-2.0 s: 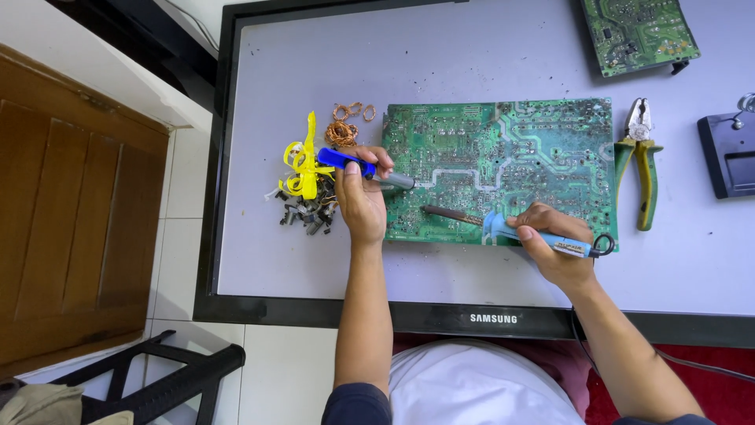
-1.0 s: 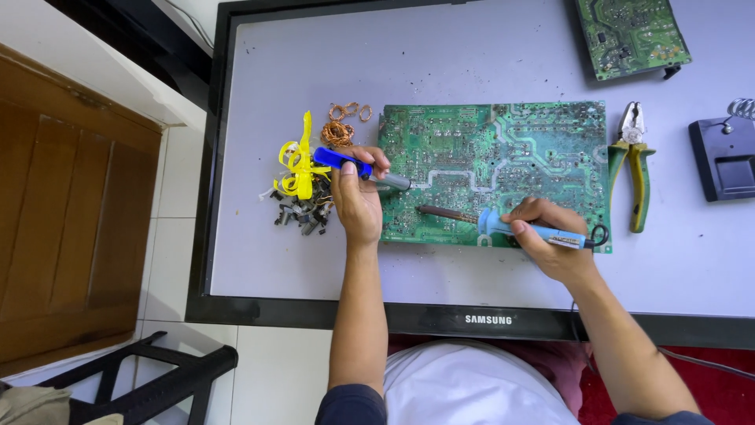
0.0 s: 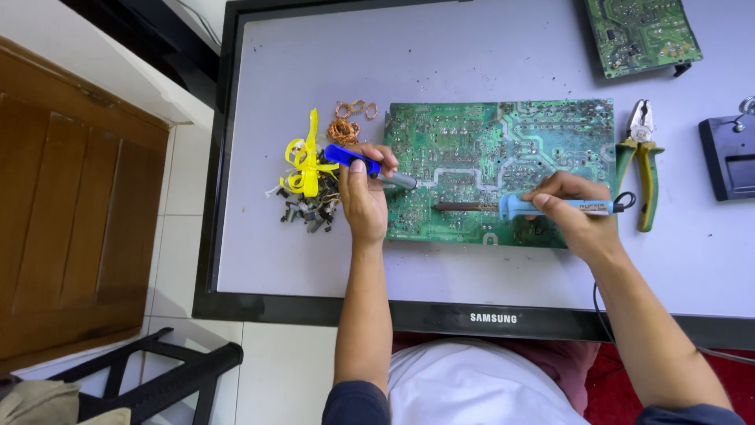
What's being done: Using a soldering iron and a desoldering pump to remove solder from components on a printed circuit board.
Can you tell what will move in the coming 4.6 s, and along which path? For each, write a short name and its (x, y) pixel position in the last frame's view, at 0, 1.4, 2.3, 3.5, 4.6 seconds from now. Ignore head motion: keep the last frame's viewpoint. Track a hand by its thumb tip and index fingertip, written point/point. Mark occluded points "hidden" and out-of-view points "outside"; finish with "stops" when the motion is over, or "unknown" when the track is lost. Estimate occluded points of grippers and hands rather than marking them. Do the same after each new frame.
light blue soldering iron: (517, 207) (471, 207) (511, 213) (511, 216) (508, 206)
blue and silver desoldering pump: (372, 168) (372, 169) (380, 181) (385, 178) (368, 164)
left hand: (359, 162)/(378, 163) (360, 164)/(377, 162) (397, 175)/(386, 164) (360, 165)/(401, 189) (349, 154)/(372, 149)
right hand: (535, 201)/(531, 207) (473, 210)/(488, 222) (516, 214)/(516, 216) (525, 222)/(526, 223) (522, 199)/(527, 214)

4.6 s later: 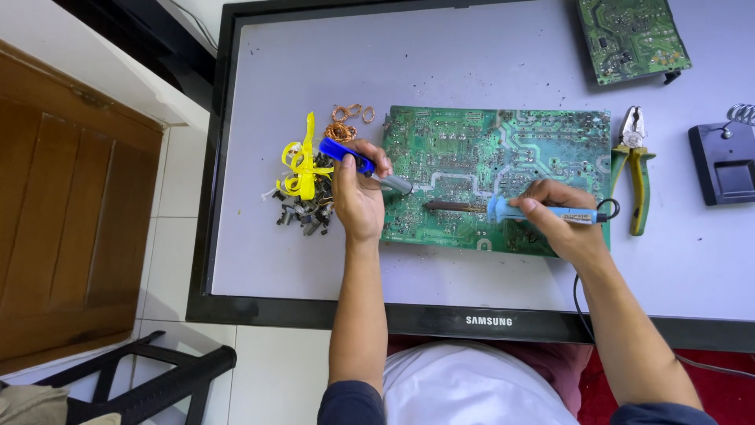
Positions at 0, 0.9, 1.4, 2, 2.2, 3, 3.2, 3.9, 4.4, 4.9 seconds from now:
light blue soldering iron: (505, 209) (458, 210) (483, 208) (500, 233) (502, 232) (525, 215) (524, 216) (554, 209) (534, 212) (532, 196)
blue and silver desoldering pump: (366, 166) (361, 165) (363, 168) (382, 174) (381, 176) (391, 186) (393, 188) (353, 172) stops
left hand: (348, 156)/(370, 152) (342, 155)/(366, 149) (383, 163)/(364, 145) (398, 170)/(389, 155) (398, 173)/(388, 159) (412, 187)/(405, 173) (413, 188)/(407, 176) (345, 158)/(339, 152) (336, 158)/(341, 158) (335, 159)/(336, 156)
right hand: (518, 202)/(524, 217) (459, 216)/(467, 223) (488, 202)/(499, 214) (504, 249)/(504, 249) (508, 245)/(506, 244) (540, 210)/(538, 212) (540, 210)/(538, 213) (554, 224)/(561, 212) (509, 236)/(513, 230) (518, 217)/(521, 209)

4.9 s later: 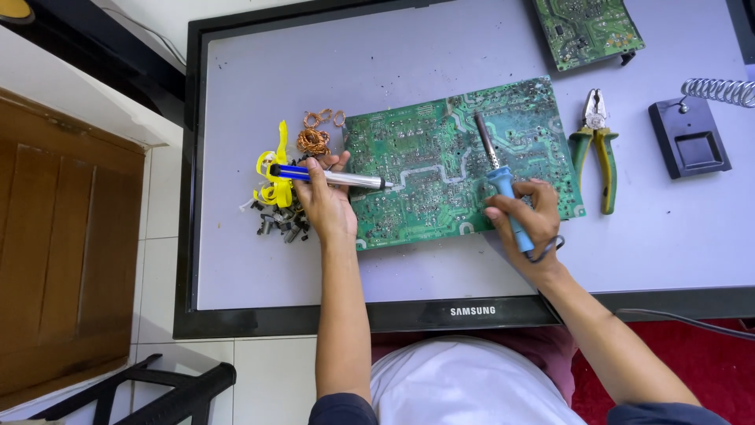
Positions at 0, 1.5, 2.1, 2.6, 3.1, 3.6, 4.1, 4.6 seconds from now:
light blue soldering iron: (503, 184) (491, 211) (507, 203) (509, 197) (491, 191) (478, 142) (506, 168) (506, 167)
blue and silver desoldering pump: (330, 177) (358, 165) (362, 166) (353, 171) stops
left hand: (308, 164)/(309, 162) (358, 163)/(378, 167) (361, 164)/(379, 164) (347, 168)/(365, 166) (344, 168)/(362, 167) stops
right hand: (492, 206)/(493, 198) (504, 228)/(504, 227) (523, 205)/(521, 202) (527, 195)/(527, 198) (510, 172)/(513, 195) (492, 114)/(496, 132) (526, 138)/(542, 162) (532, 139)/(542, 161)

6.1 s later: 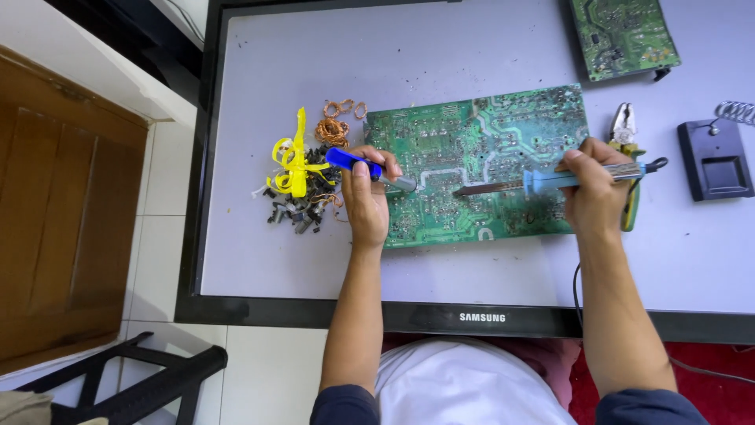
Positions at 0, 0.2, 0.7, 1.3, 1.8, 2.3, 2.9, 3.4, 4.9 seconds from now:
light blue soldering iron: (543, 181) (525, 176) (505, 175) (530, 180) (528, 194) (520, 208) (522, 218) (524, 208) (530, 175)
right hand: (570, 152)/(583, 178) (553, 140)/(562, 172) (518, 138)/(531, 175) (554, 143)/(573, 182) (562, 165)/(559, 194) (556, 186)/(552, 213) (556, 199)/(551, 227) (556, 186)/(558, 218) (547, 145)/(561, 174)

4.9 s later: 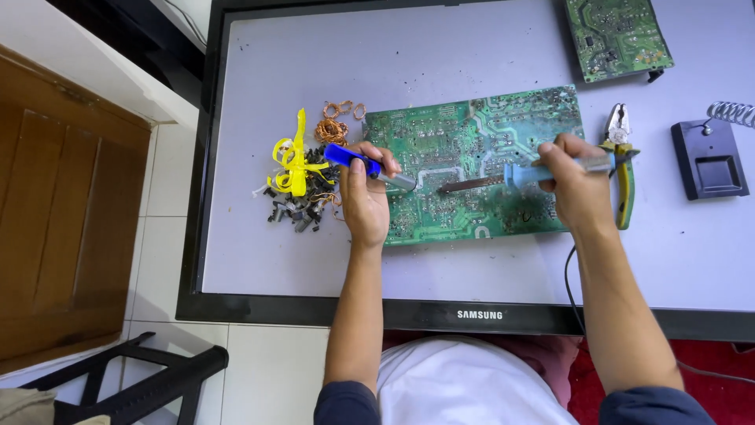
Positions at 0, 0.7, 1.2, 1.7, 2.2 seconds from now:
light blue soldering iron: (525, 174) (538, 202) (530, 191) (525, 198) (523, 204)
blue and silver desoldering pump: (370, 168) (406, 164) (391, 164) (395, 175) (395, 179)
left hand: (356, 160)/(377, 158) (425, 163)/(418, 155) (410, 159)/(405, 154) (373, 169)/(412, 185) (384, 171)/(412, 194)
right hand: (542, 145)/(556, 173) (568, 174)/(568, 205) (562, 167)/(557, 196) (555, 173)/(554, 200) (553, 177)/(553, 203)

